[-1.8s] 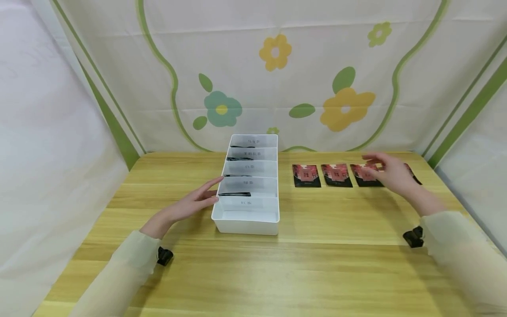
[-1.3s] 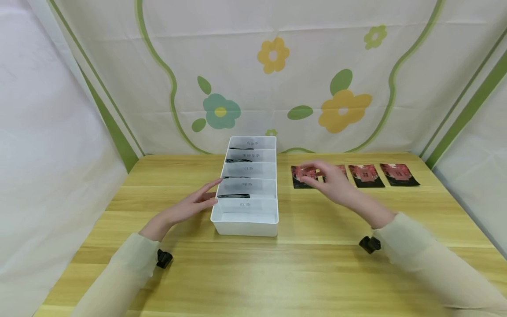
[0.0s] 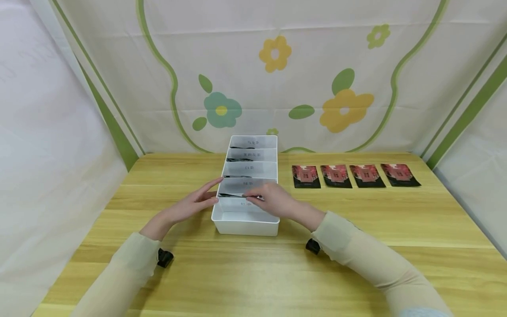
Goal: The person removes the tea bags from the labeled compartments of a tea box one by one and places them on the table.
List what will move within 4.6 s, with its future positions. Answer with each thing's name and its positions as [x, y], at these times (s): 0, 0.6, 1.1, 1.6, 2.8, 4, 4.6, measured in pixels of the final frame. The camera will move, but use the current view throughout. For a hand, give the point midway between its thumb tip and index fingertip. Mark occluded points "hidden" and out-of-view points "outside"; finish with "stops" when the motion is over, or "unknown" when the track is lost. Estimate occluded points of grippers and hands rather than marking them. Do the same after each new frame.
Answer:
green and black tea bag: [235, 195] [235, 195] [236, 194] [236, 192] [304, 184] [314, 204] [313, 205]
right hand: [244, 201] [245, 200] [245, 198] [246, 191] [318, 175] [319, 192] [319, 192]

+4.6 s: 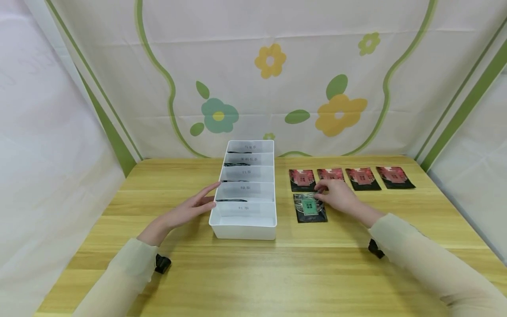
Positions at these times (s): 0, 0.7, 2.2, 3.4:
green and black tea bag: [231, 200] [231, 200] [232, 199] [256, 181]
right hand: [316, 195] [296, 193] [241, 205] [270, 174]

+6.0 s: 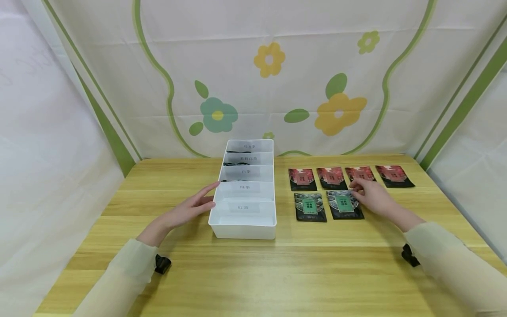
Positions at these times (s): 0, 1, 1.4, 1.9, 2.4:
right hand: [352, 191] [282, 177] [246, 181] [236, 184] [238, 183]

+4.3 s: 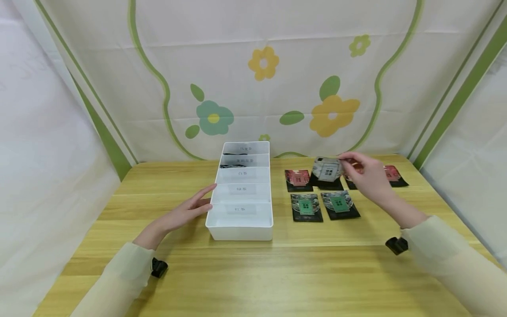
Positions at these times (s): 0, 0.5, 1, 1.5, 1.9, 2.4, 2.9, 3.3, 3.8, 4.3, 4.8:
white and black tea bag: [327, 173] [359, 178] [378, 195] [375, 203] stops
right hand: [342, 160] [374, 166] [386, 181] [379, 191] [377, 192] [378, 187] [338, 171] [283, 164] [242, 167] stops

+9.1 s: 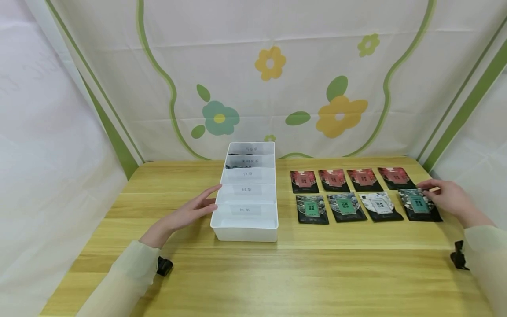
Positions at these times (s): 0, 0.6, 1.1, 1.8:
right hand: [426, 191] [421, 185] [379, 163] [293, 161]

